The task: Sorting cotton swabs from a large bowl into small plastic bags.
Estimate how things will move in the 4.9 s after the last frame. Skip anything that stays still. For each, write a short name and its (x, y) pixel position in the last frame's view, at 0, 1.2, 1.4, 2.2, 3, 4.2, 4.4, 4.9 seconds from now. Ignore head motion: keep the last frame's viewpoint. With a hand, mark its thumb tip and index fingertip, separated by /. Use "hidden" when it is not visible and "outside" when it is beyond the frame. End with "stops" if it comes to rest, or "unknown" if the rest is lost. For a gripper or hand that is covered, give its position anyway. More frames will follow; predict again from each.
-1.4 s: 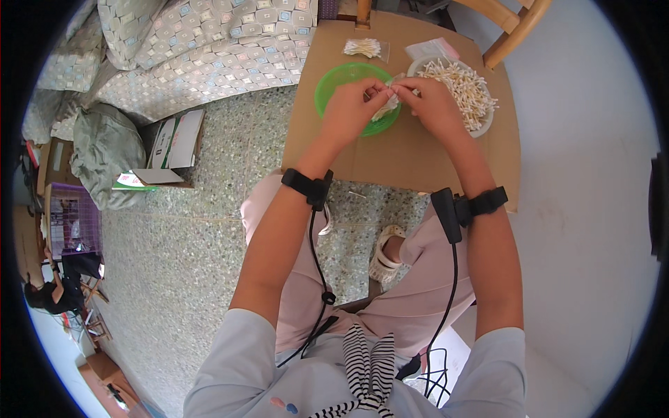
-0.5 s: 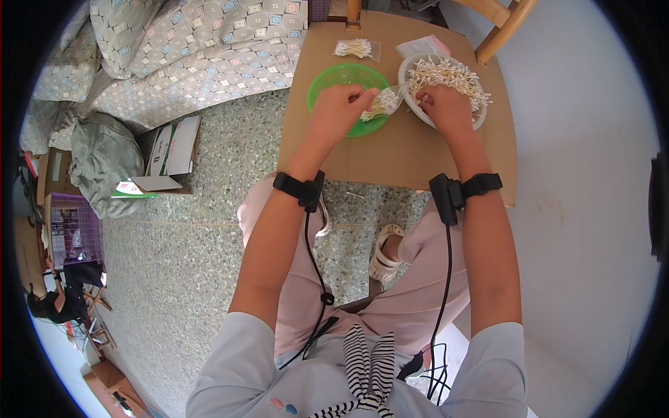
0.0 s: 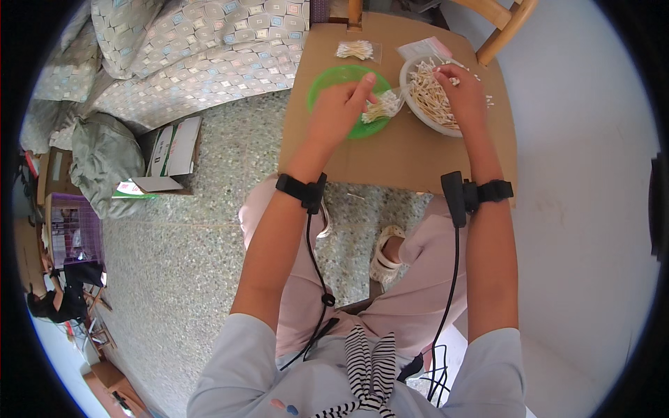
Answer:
wooden cotton swab: (444, 75) (384, 75) (392, 71) (386, 71) (402, 76) hidden hidden hidden
left hand: (371, 80)/(369, 105) (384, 90)/(381, 83) (381, 81)/(377, 73) (371, 78)/(367, 70) (378, 83)/(370, 56) (382, 100)/(375, 96) (387, 107)/(377, 101) (387, 104)/(378, 99)
right hand: (434, 77)/(436, 74) (385, 85)/(386, 77) (407, 71)/(408, 67) (401, 73)/(398, 74) (423, 84)/(428, 80) (425, 83)/(416, 74) (431, 104)/(427, 98) (422, 109)/(427, 105)

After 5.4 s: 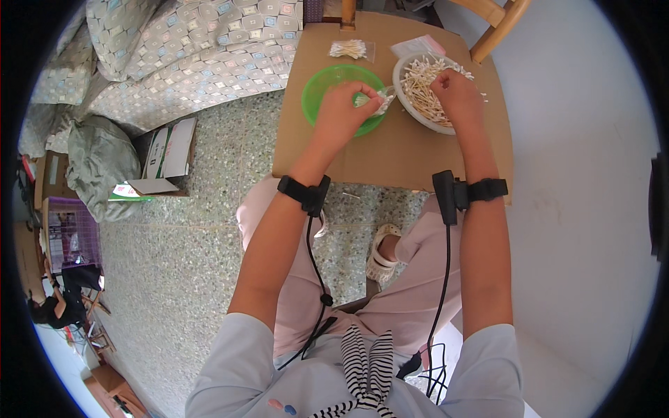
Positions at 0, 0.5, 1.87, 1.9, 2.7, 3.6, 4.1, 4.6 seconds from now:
wooden cotton swab: hidden hidden hidden hidden hidden hidden (459, 75) (387, 66)
left hand: (379, 103)/(370, 99) (380, 91)/(377, 69) (381, 89)/(373, 83) (381, 90)/(373, 84) (321, 76)/(320, 71) (343, 83)/(342, 78) (351, 82)/(349, 79) (384, 87)/(383, 82)
right hand: (432, 86)/(437, 87) (414, 80)/(418, 78) (396, 96)/(400, 92) (393, 99)/(397, 95) (421, 108)/(422, 103) (434, 101)/(436, 99) (446, 76)/(452, 75) (387, 78)/(391, 70)

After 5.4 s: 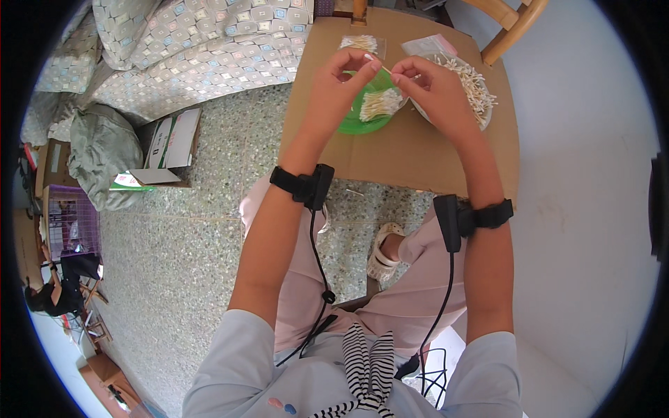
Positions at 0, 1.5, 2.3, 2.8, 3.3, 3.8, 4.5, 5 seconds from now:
clear zip bag of cotton swabs: (382, 103) (382, 103) (388, 103) (386, 105) (387, 88) (395, 84) (392, 93) (403, 89)
wooden cotton swab: (383, 67) (398, 66) (415, 82) hidden hidden hidden hidden hidden
left hand: (375, 66)/(373, 64) (384, 76)/(382, 67) (396, 108)/(387, 104) (394, 93)/(389, 93) (381, 75)/(384, 77) (378, 55)/(386, 51) (389, 74)/(391, 63) (393, 76)/(392, 65)
right hand: (394, 79)/(396, 75) (418, 70)/(415, 63) (430, 80)/(431, 74) (400, 91)/(398, 84) (407, 71)/(406, 59) (387, 98)/(396, 75) (401, 77)/(401, 68) (410, 70)/(405, 64)

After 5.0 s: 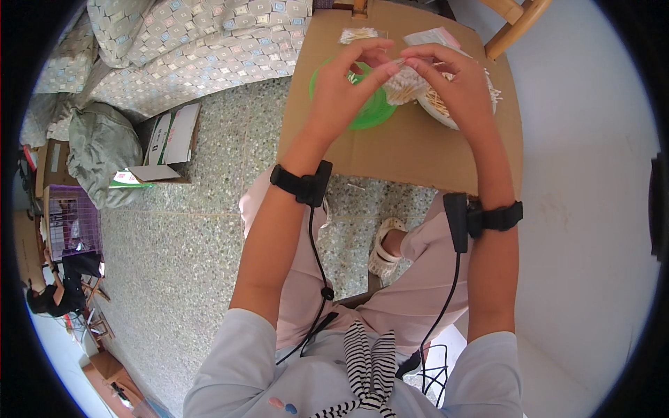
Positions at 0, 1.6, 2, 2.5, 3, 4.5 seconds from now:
clear zip bag of cotton swabs: (405, 83) (388, 100) (389, 99) (389, 103) (384, 95) (387, 97)
left hand: (394, 68)/(393, 57) (386, 77)/(381, 70) (387, 76)/(383, 69) (387, 79)/(381, 71) (372, 67)/(366, 62) (387, 73)/(383, 67)
right hand: (412, 63)/(406, 56) (396, 82)/(400, 74) (395, 78)/(400, 71) (391, 83)/(400, 79) (401, 79)/(396, 71) (404, 84)/(410, 79)

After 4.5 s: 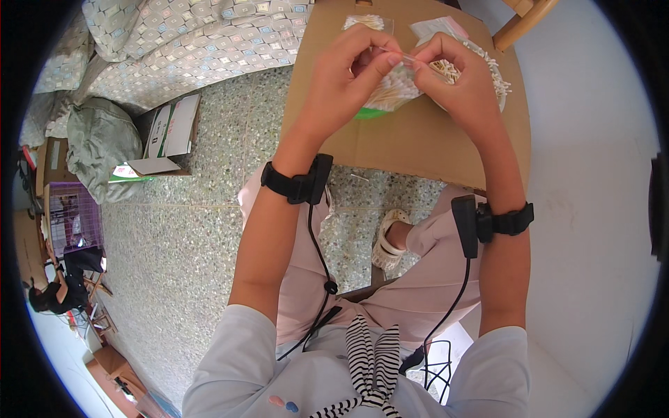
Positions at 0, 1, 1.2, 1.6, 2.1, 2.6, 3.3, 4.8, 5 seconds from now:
clear zip bag of cotton swabs: (395, 85) (393, 83) (393, 83) (389, 79) (399, 84) (409, 73) (403, 71) (377, 31) (364, 28)
left hand: (395, 60)/(391, 54) (392, 59)/(388, 53) (392, 59)/(388, 54) (388, 57)/(383, 51) (399, 65)/(394, 45) (410, 81)/(405, 58) (409, 83)/(407, 60) (384, 39)/(391, 28) (384, 96)/(391, 83)
right hand: (413, 72)/(418, 67) (431, 80)/(441, 76) (433, 80)/(445, 78) (437, 81)/(446, 79) (428, 83)/(425, 71) (434, 61)/(428, 51) (432, 59)/(429, 52) (463, 68)/(461, 65) (449, 80)/(448, 73)

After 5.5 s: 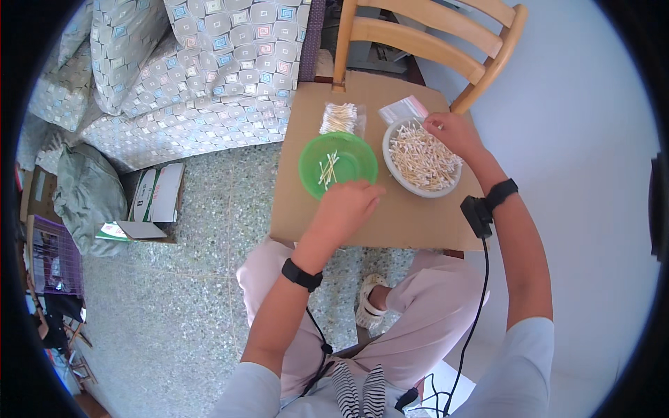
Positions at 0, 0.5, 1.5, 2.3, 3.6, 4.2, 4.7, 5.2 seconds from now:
stack of empty zip bags: (403, 110) (405, 115) (400, 124) (408, 125) (402, 120) (403, 111) stops
single empty clear zip bag: hidden hidden hidden hidden hidden (420, 102) (430, 103) (401, 134)
left hand: (376, 202)/(376, 198) (370, 221)/(374, 212) (370, 225)/(373, 215) unknown
right hand: (426, 128)/(427, 124) (394, 124)/(406, 119) (402, 122)/(407, 114) (412, 125)/(415, 118) (416, 111)/(418, 109) (425, 100)/(427, 99) (436, 96)/(435, 94) (403, 142)/(406, 139)

